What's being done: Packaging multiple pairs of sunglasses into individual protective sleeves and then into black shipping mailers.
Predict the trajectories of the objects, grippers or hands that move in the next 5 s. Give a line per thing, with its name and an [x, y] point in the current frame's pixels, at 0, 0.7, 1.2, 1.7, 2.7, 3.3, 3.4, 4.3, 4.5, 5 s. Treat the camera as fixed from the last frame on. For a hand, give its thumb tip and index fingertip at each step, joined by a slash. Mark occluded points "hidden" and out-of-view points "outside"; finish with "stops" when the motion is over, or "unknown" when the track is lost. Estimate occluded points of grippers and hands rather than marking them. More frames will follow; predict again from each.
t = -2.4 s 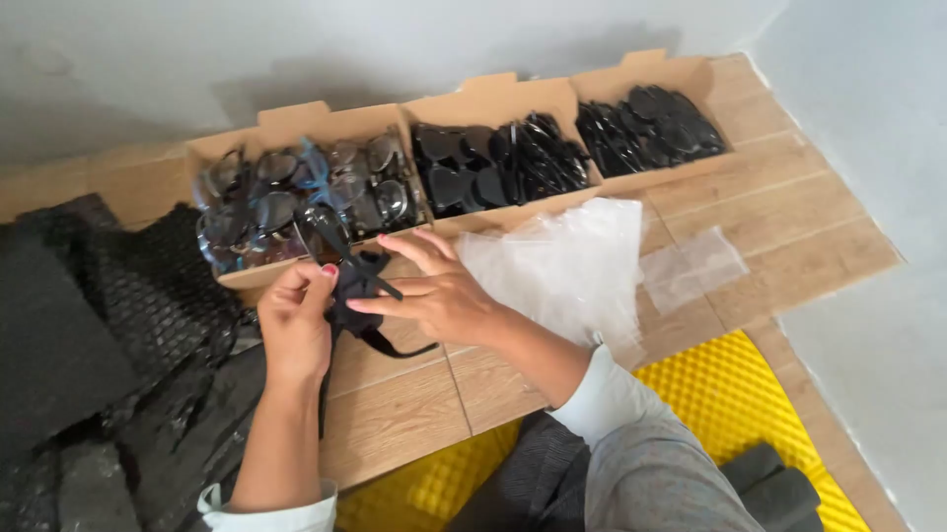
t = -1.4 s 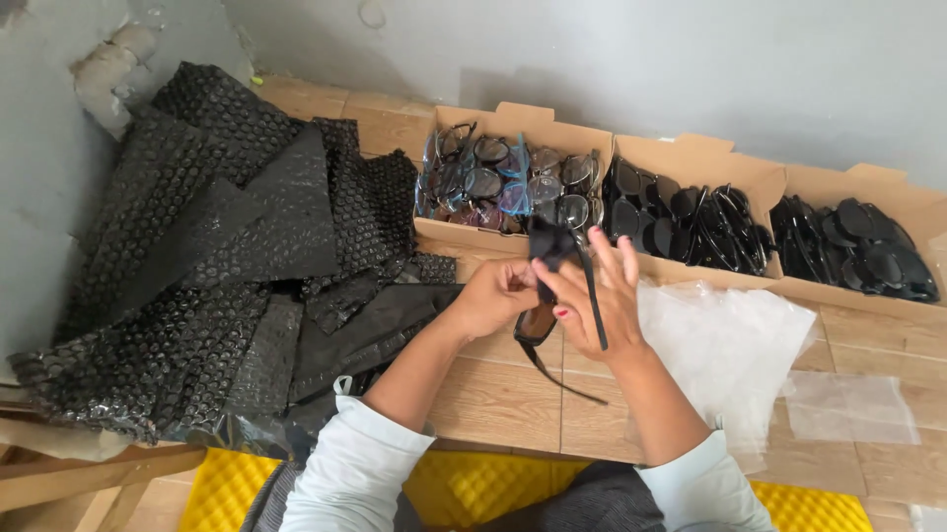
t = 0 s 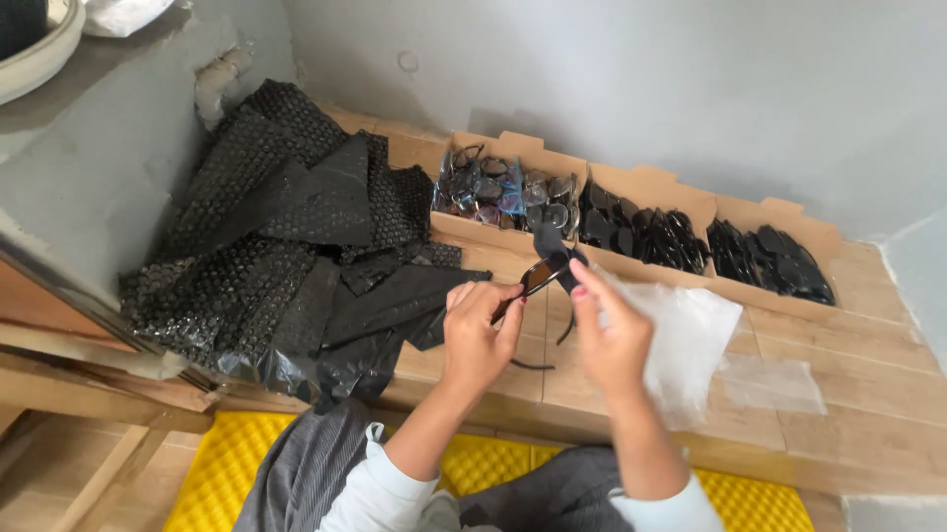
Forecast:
black sunglasses with brown lenses: [536, 281] [541, 423] [553, 448] [536, 414] [467, 364] [467, 352] [490, 357] [462, 352] [484, 350] [537, 266]
small black cleaning cloth: [553, 251] [568, 383] [581, 392] [568, 379] [487, 424] [525, 408] [503, 408] [557, 386] [587, 312] [574, 303]
left hand: [520, 301]/[522, 293] [531, 442]/[536, 437] [548, 467]/[554, 464] [533, 427]/[535, 421] [468, 370]/[461, 363] [467, 357]/[461, 349] [487, 364]/[484, 356] [461, 345]/[457, 342] [486, 345]/[482, 339] [539, 265]/[542, 258]
right hand: [579, 291]/[574, 265] [586, 412]/[596, 399] [603, 421]/[606, 405] [582, 391]/[584, 373] [475, 432]/[465, 421] [538, 423]/[523, 410] [515, 434]/[496, 417] [574, 382]/[560, 367] [602, 313]/[592, 298] [564, 270]/[560, 241]

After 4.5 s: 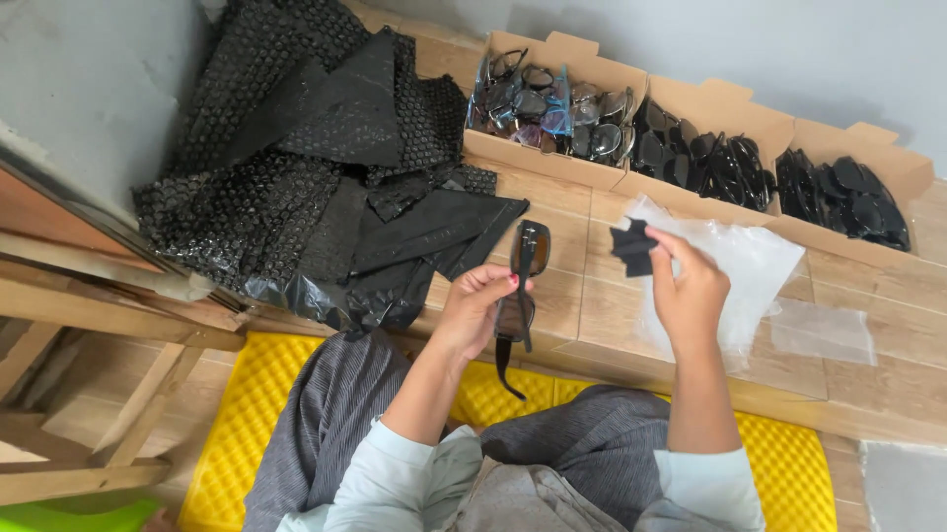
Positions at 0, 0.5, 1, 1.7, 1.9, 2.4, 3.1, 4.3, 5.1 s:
black sunglasses with brown lenses: [522, 284] [585, 193] [624, 161] [601, 165] [611, 142] [554, 160] [565, 187] [558, 217] [553, 222]
small black cleaning cloth: [633, 247] [619, 236] [619, 236] [619, 236] [619, 236] [619, 236] [624, 219] [588, 179] [577, 192]
left hand: [525, 279]/[521, 271] [586, 193]/[590, 184] [562, 162]/[581, 134] [582, 169]/[557, 126] [574, 152]/[542, 123] [569, 154]/[574, 147] [562, 185]/[575, 180] [570, 198]/[580, 203] [568, 196]/[574, 208]
right hand: [656, 247]/[647, 231] [617, 198]/[614, 165] [655, 172]/[660, 173] [639, 183]/[650, 171] [636, 182]/[652, 176] [594, 195]/[591, 203] [639, 207]/[631, 198] [589, 216]/[596, 166] [584, 216]/[584, 172]

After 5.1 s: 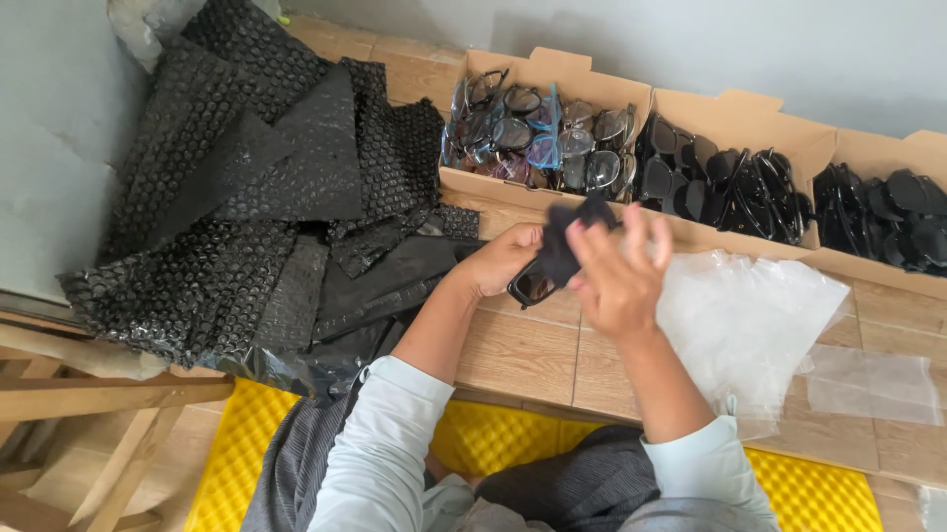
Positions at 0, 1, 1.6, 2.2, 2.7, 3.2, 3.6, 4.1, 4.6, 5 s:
black sunglasses with brown lenses: [545, 273] [541, 209] [475, 321] [541, 359] [649, 313] [847, 330] [792, 336] [801, 339] [744, 310] [670, 203]
small black cleaning cloth: [571, 238] [510, 266] [545, 249] [544, 282] stops
clear plastic sleeve: hidden hidden hidden hidden hidden hidden hidden [684, 330] [560, 350] [534, 268]
left hand: [561, 243]/[568, 257] [533, 218]/[544, 225] [473, 315]/[483, 313] [540, 350]/[556, 351] [645, 423]/[672, 417] [639, 350]/[641, 326] [720, 321]/[712, 285] [715, 325]/[709, 317] [565, 312]/[561, 292] [558, 223]/[562, 208]
right hand: [572, 283]/[573, 226] [520, 328]/[505, 284] [568, 241]/[563, 226] [618, 342]/[584, 329] [722, 282]/[712, 260] [917, 353]/[908, 337] [848, 355]/[835, 342] [855, 360]/[847, 345] [815, 310]/[818, 286] [734, 187]/[735, 170]

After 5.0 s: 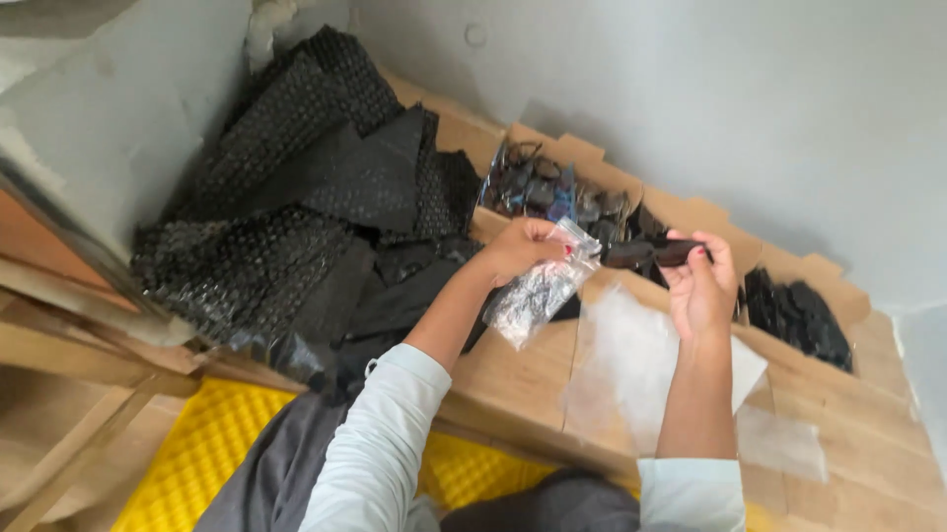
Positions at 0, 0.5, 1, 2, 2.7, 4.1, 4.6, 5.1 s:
black sunglasses with brown lenses: [651, 253] [657, 270] [640, 272] [633, 273] [621, 279] [564, 311] [578, 317] [567, 323]
clear plastic sleeve: [542, 287] [553, 297] [552, 309] [544, 313] [547, 321] [565, 309] [582, 304] [571, 315]
left hand: [568, 252]/[572, 241] [587, 274]/[595, 271] [587, 298]/[590, 285] [584, 293]/[585, 285] [586, 299]/[587, 292] [589, 270]/[592, 260] [601, 299]/[604, 279] [585, 270]/[588, 264]
right hand: [700, 247]/[700, 235] [691, 259]/[689, 244] [676, 258]/[672, 241] [670, 260]/[671, 244] [656, 262]/[659, 243] [587, 290]/[594, 270] [613, 274]/[611, 273] [602, 277]/[602, 268]

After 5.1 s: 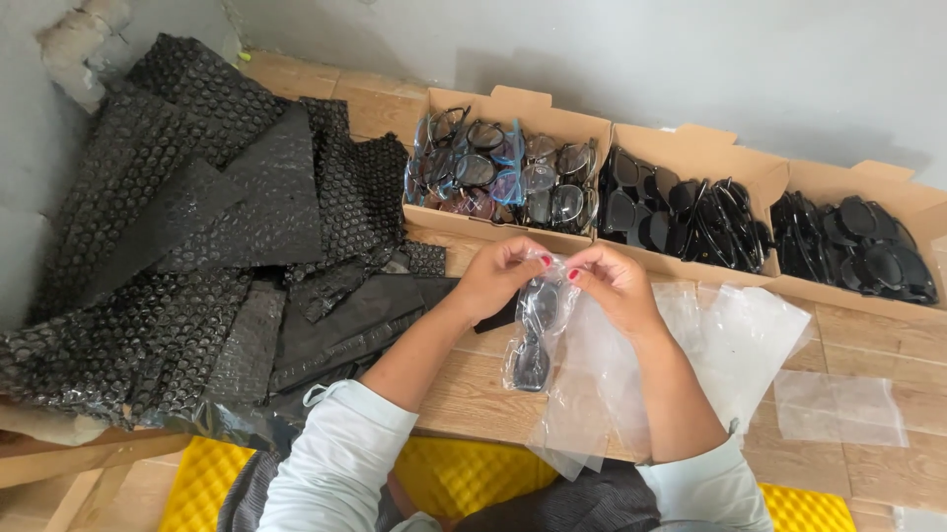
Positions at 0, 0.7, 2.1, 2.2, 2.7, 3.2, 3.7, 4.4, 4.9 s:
left hand: [547, 265]/[552, 256] [537, 263]/[535, 256] [533, 269]/[533, 263] [534, 270]/[532, 263] [535, 268]/[530, 262] [537, 267]/[533, 262] [541, 276]/[539, 264] [543, 280]/[544, 262] [546, 271]/[553, 263]
right hand: [567, 272]/[567, 260] [574, 269]/[577, 238] [584, 274]/[576, 246] [583, 274]/[577, 246] [583, 281]/[580, 247] [583, 282]/[582, 245] [579, 283]/[583, 247] [573, 282]/[574, 251] [570, 279]/[570, 251]

